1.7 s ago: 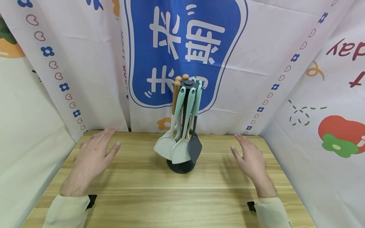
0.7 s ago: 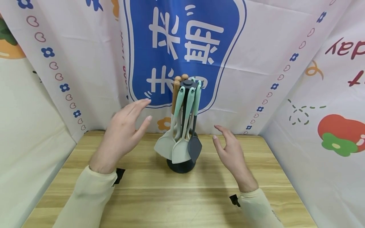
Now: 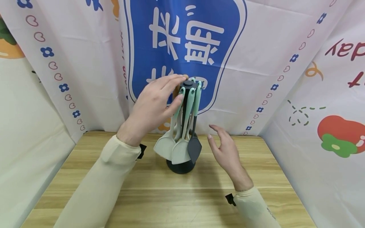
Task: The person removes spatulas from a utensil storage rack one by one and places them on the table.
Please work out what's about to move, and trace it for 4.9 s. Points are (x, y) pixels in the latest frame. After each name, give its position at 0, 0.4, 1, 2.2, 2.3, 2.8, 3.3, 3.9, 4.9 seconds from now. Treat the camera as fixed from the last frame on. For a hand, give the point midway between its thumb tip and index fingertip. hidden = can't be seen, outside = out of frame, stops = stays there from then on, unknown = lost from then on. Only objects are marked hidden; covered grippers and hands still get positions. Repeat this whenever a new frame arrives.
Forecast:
dark gray spatula with mint handle: (194, 125) (194, 125) (194, 125) (202, 123) (204, 123) (215, 126) (230, 130) (247, 137) (263, 153)
right hand: (204, 129) (202, 128) (193, 125) (197, 123) (198, 123) (210, 125) (225, 129) (242, 135) (258, 150)

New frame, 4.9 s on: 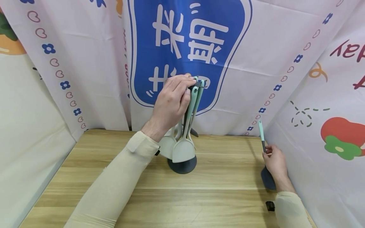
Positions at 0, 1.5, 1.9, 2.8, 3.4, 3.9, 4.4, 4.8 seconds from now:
dark gray spatula with mint handle: (265, 154) (267, 169) stops
right hand: (259, 150) (260, 164) (257, 155) (239, 138) (226, 131) (215, 127) (202, 124) (194, 119)

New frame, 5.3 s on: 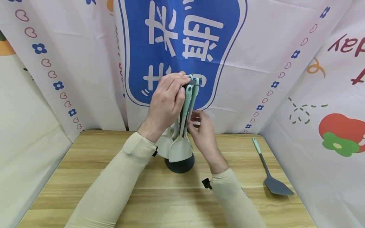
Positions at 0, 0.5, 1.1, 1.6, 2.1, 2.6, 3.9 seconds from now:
white spatula with mint handle: (189, 117) (190, 117) (193, 118) (197, 119) (201, 119) (206, 119) (219, 118)
right hand: (185, 116) (185, 117) (189, 118) (192, 120) (196, 121) (202, 121) (214, 118)

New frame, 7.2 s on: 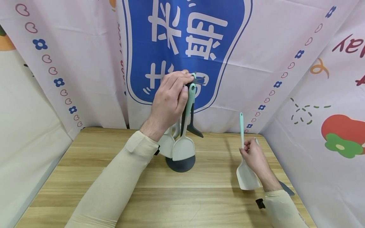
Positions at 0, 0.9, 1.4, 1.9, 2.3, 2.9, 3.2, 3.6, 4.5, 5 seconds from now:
white spatula with mint handle: (244, 152) (246, 161) (248, 164) (248, 165) (248, 167) stops
right hand: (237, 147) (240, 155) (242, 157) (241, 159) (241, 162) (239, 154) (235, 147) (227, 137) (212, 129) (201, 127)

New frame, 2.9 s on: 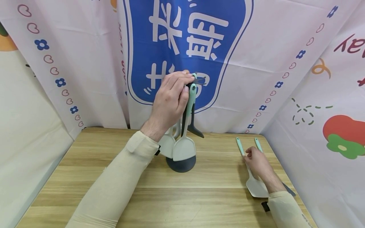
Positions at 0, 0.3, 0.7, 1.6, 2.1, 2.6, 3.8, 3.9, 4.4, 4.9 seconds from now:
white spatula with mint handle: (186, 124) (186, 124) (186, 124) (186, 124) (186, 124) (186, 124) (187, 128) (187, 129) (188, 130) (193, 129)
right hand: (240, 154) (236, 147) (228, 138) (212, 129) (201, 128) (189, 129) (180, 131) (180, 132) (181, 133) (185, 134)

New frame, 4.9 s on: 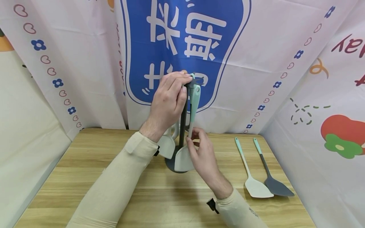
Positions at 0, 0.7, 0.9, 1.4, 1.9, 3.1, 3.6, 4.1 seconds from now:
white spatula with mint handle: (191, 130) (203, 133) (207, 135) (215, 140) (221, 145) (229, 156) (229, 160) (230, 163)
right hand: (183, 134) (196, 137) (200, 138) (208, 142) (215, 145) (222, 154) (223, 158) (223, 159)

